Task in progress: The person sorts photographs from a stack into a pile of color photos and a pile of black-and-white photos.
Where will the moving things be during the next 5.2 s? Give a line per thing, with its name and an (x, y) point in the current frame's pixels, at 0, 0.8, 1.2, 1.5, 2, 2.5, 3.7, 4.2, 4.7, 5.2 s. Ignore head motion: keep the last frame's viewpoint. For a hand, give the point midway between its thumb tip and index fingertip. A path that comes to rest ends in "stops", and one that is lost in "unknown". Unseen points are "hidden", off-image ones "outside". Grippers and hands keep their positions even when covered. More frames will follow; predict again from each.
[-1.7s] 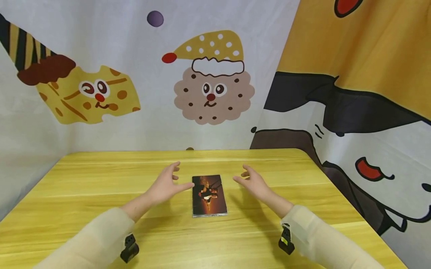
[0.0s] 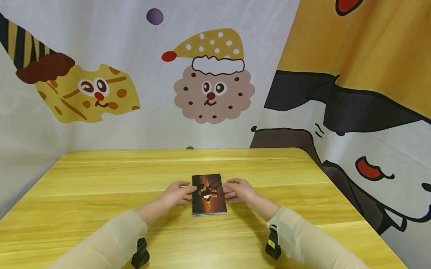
dark red and orange color photo: (209, 194) (209, 190) (209, 188) (208, 187) (201, 185) (191, 185) (168, 189) (164, 192) (162, 193) (162, 195)
left hand: (193, 186) (193, 186) (194, 186) (192, 185) (185, 183) (174, 183) (152, 188) (148, 191) (146, 192) (153, 185)
right hand: (226, 183) (226, 183) (225, 184) (224, 183) (217, 180) (208, 180) (186, 185) (182, 189) (180, 189) (191, 180)

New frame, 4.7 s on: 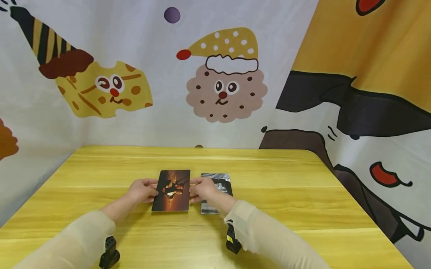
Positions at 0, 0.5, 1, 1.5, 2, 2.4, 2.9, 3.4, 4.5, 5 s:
black-and-white photo of people in dark clothes: (217, 194) (217, 194) (217, 194) (217, 194) (217, 194) (218, 192) (218, 188) (221, 184) (239, 182) (247, 183)
left hand: (157, 188) (164, 182) (185, 180) (197, 183) (202, 188) (203, 187) (203, 183) (205, 181) (223, 180) (232, 181)
right hand: (190, 186) (200, 178) (217, 177) (232, 179) (234, 184) (235, 183) (234, 182) (235, 179) (253, 178) (260, 181)

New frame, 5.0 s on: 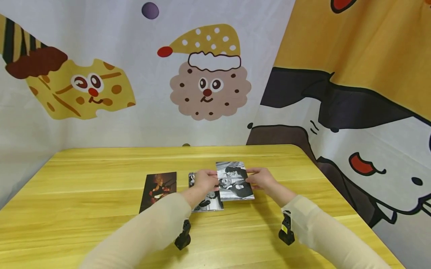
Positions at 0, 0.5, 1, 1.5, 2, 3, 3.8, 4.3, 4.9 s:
black-and-white photo of people in dark clothes: (234, 180) (239, 184) (242, 186) stops
black-and-white photo with stripes: (205, 191) (205, 191) (205, 191) (205, 191) (205, 191) (205, 191) (205, 190) (205, 187) (205, 182)
left hand: (219, 179) (225, 183) (230, 184) (224, 172) (204, 168) (187, 180) (188, 181) (189, 179) (190, 176)
right hand: (247, 177) (252, 180) (256, 182) (254, 180) (240, 176) (223, 181) (220, 181) (221, 178) (219, 176)

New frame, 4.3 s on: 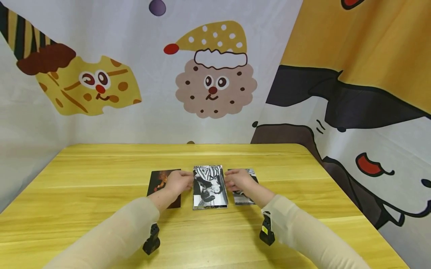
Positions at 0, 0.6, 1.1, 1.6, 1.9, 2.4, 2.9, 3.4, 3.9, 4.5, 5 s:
black-and-white photo with stripes: (209, 185) (209, 180) (212, 178) (217, 177) (222, 177) (231, 177) (238, 179) (242, 180) (244, 182) (246, 186) (245, 186)
left hand: (193, 177) (195, 174) (197, 172) (203, 170) (208, 170) (216, 169) (221, 172) (227, 175) (229, 176) (230, 173) (215, 165)
right hand: (225, 176) (224, 174) (227, 173) (233, 172) (238, 172) (245, 172) (251, 173) (255, 174) (257, 175) (262, 178) (253, 175)

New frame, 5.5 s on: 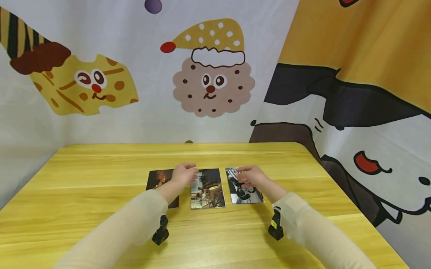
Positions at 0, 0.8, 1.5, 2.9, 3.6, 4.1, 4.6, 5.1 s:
color photo of an outdoor scene: (207, 188) (207, 188) (207, 187) (212, 181) (206, 177) (197, 177) (188, 176) (178, 176)
left hand: (197, 168) (189, 177) (191, 177) (196, 175) (190, 171) (182, 170) (173, 169) (163, 168)
right hand: (238, 173) (225, 179) (223, 178) (225, 173) (220, 170) (212, 171) (204, 170) (194, 170)

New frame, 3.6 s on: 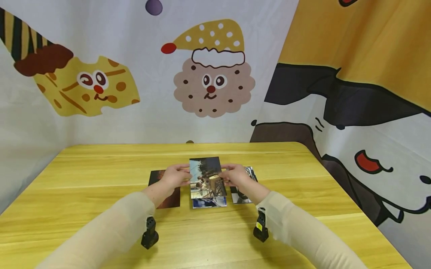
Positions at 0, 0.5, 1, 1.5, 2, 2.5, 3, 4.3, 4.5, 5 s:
color photo of an outdoor scene: (207, 177) (198, 177) (189, 175) (179, 176) (171, 179) (166, 184) stops
left hand: (191, 171) (183, 169) (174, 169) (165, 168) (157, 172) (152, 173) (153, 171) (190, 178) stops
right hand: (220, 170) (212, 171) (205, 170) (195, 170) (188, 173) (184, 177) (187, 178) (223, 174) stops

